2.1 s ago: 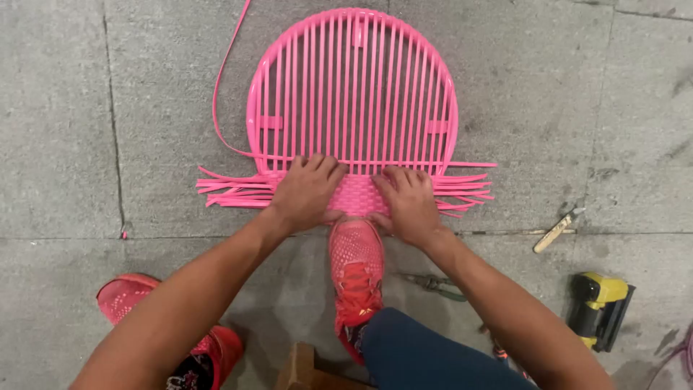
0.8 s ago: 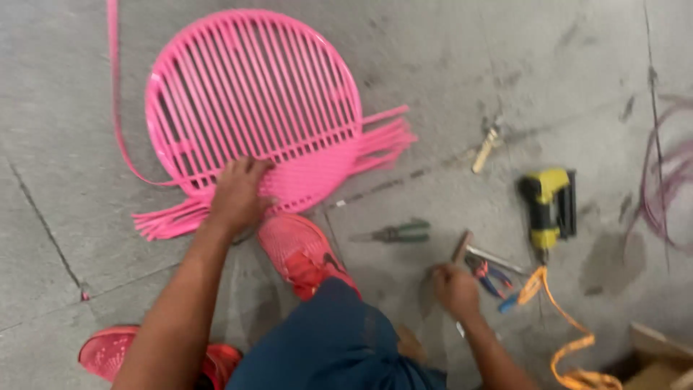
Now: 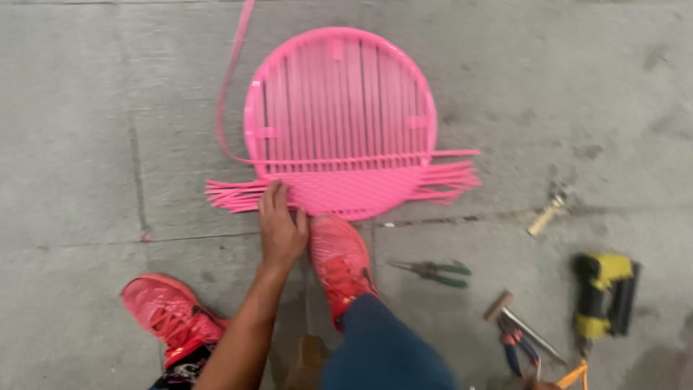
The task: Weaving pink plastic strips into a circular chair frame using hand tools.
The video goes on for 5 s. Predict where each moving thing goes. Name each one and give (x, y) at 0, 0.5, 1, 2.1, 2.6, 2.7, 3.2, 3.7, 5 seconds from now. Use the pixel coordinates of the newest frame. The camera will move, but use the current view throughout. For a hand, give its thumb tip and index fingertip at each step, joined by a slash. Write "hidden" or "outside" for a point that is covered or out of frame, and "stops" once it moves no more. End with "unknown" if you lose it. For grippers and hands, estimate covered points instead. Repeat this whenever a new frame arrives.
blue-handled awl: (449, 313) (378, 246) (357, 240) (390, 261) (298, 214) (236, 183) outside (228, 198) (256, 208)
small metal-handled hammer: (525, 328) (525, 328) (525, 328) (525, 328) (525, 328) (515, 324) (500, 253) (577, 286) (436, 181)
left hand: (301, 209)/(286, 184) (298, 210)/(289, 194) (334, 233)/(331, 204) (341, 248)/(341, 223) (275, 227)/(278, 210) (218, 201)/(214, 197) outside (240, 206)/(222, 186) (261, 229)/(255, 217)

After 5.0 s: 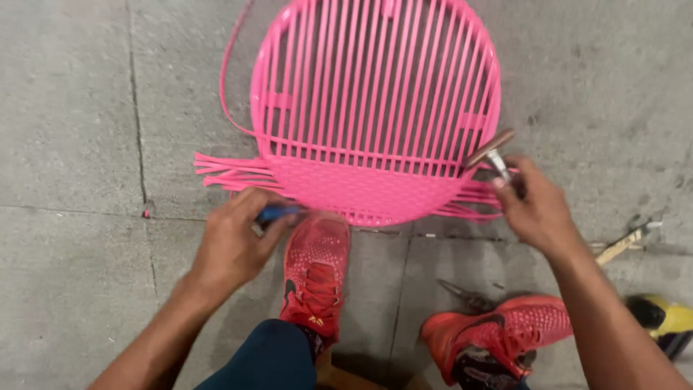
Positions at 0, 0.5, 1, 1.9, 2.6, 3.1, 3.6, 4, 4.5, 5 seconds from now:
blue-handled awl: (288, 211) (338, 212) (338, 222) (344, 226) (329, 187) (330, 143) (324, 166) (324, 170) (349, 210) (347, 212)
small metal-handled hammer: (507, 175) (436, 280) (416, 274) (442, 266) (455, 223) (495, 142) (434, 116) (387, 130) (451, 201) (444, 272)
left hand: (292, 218)/(285, 202) (334, 223)/(327, 209) (337, 228)/(334, 210) (334, 234)/(335, 222) (341, 194)/(333, 186) (320, 149)/(314, 143) (319, 175)/(312, 162) (318, 188)/(310, 176) (337, 219)/(336, 200) (327, 224)/(323, 210)
right hand: (498, 183)/(505, 164) (398, 283)/(390, 264) (373, 274)/(365, 252) (410, 292)/(394, 271) (451, 237)/(445, 214) (472, 130)/(472, 124) (426, 133)/(419, 96) (380, 146)/(363, 118) (449, 217)/(450, 200) (420, 284)/(413, 267)

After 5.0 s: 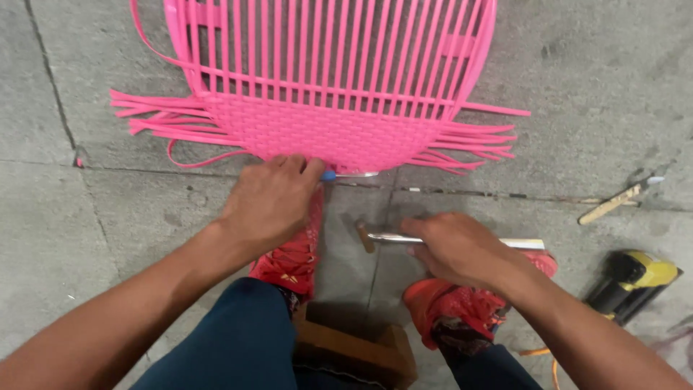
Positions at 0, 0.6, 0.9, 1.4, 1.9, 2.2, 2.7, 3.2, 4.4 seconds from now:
blue-handled awl: (335, 175) (332, 174) (335, 173) (339, 175) (243, 159) (179, 104) (169, 115) (175, 114) (166, 133)
small metal-handled hammer: (439, 241) (443, 204) (441, 215) (435, 209) (396, 229) (315, 153) (153, 96) (199, 87) (128, 78)
left hand: (312, 188)/(308, 172) (326, 184)/(311, 178) (313, 186)/(312, 176) (317, 189)/(317, 179) (243, 182)/(227, 168) (158, 105)/(156, 128) (139, 105)/(138, 135) (149, 111)/(144, 148) (145, 136)/(143, 150)
right hand: (413, 253)/(406, 234) (419, 221)/(414, 220) (417, 231)/(414, 228) (403, 226)/(386, 208) (380, 243)/(358, 212) (343, 164)/(332, 142) (252, 96)/(217, 40) (273, 112)/(243, 72) (240, 101)/(201, 64)

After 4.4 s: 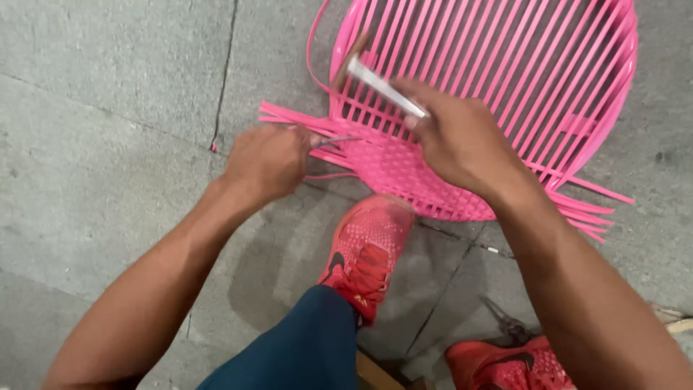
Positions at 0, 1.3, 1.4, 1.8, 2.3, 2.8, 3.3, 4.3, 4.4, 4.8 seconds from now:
round pink woven chair frame: (480, 92) (480, 92) (480, 92) (480, 92) (480, 92) (480, 92) (480, 92) (486, 59) (495, 63) (486, 80)
blue-handled awl: (323, 142) (353, 140) (354, 134) (469, 294) hidden hidden hidden hidden hidden hidden
small metal-handled hammer: (412, 108) (455, 137) (476, 126) (497, 230) (622, 335) (643, 343) stops
left hand: (310, 140)/(298, 150) (334, 155)/(330, 153) (335, 146)/(329, 145) (442, 298)/(451, 289) (438, 183)/(464, 162) (415, 187)/(448, 164) (350, 174)/(350, 173) (496, 53)/(499, 25) (492, 70)/(493, 47) (463, 125)/(461, 113)
right hand: (408, 134)/(386, 98) (451, 140)/(439, 103) (466, 149)/(452, 116) (475, 256)/(470, 243) (617, 342)/(613, 321) (503, 192)/(494, 165) (535, 282)/(535, 278) (592, 353)/(608, 336) (585, 355)/(599, 340) (538, 284)/(545, 269)

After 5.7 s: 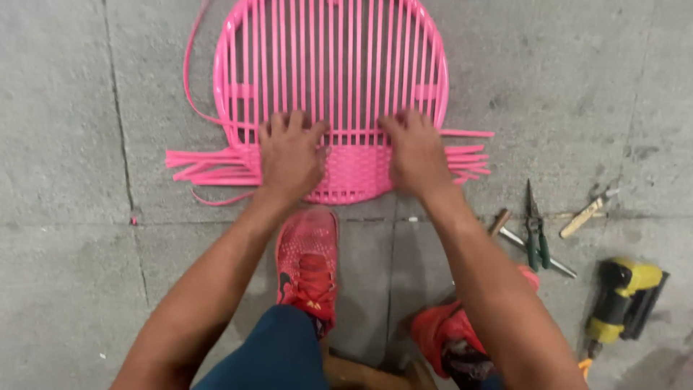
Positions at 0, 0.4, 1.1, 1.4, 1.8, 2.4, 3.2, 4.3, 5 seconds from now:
long pink plastic strip: (198, 113) (191, 116) (182, 150) (189, 154) (172, 161) (128, 230) (73, 199) outside (9, 183)
green-handled snips: (535, 227) (535, 227) (535, 227) (535, 227) (535, 227) (535, 227) (530, 184) (299, 261) (348, 287)
left hand: (328, 150)/(326, 126) (304, 161)/(325, 131) (293, 188)/(299, 150) (200, 160)/(205, 147) (155, 174)/(163, 163) (79, 228)/(69, 199) (77, 205)/(77, 201) (69, 196)/(78, 186) (133, 141)/(137, 141)
right hand: (397, 146)/(383, 125) (395, 154)/(380, 135) (336, 160)/(312, 142) (260, 174)/(240, 152) (267, 168)/(254, 152) (314, 171)/(308, 127) (519, 183)/(522, 166) (313, 272)/(320, 255) (205, 159)/(193, 134)

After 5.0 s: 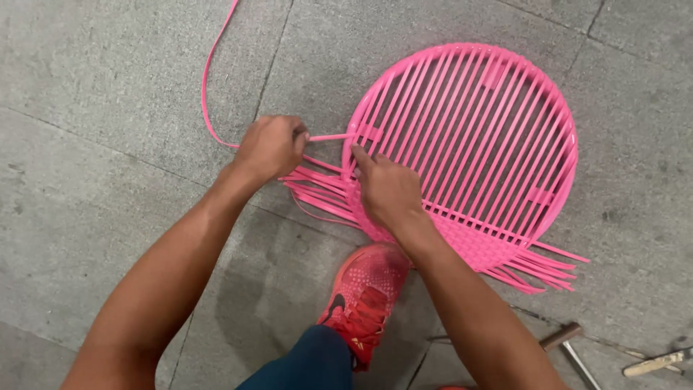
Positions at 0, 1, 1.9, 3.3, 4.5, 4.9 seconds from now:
long pink plastic strip: (230, 145) (251, 120) (331, 121) (334, 117) (346, 118) (371, 136)
left hand: (303, 134)/(302, 134) (325, 127)/(322, 125) (321, 122)/(322, 115) (313, 111)/(319, 107) (308, 105)/(298, 94) (320, 125)/(314, 120)
right hand: (359, 171)/(355, 147) (369, 128)/(378, 137) (428, 132)/(438, 138) (484, 149)/(492, 155) (544, 171)/(553, 171) (587, 222)/(600, 221)

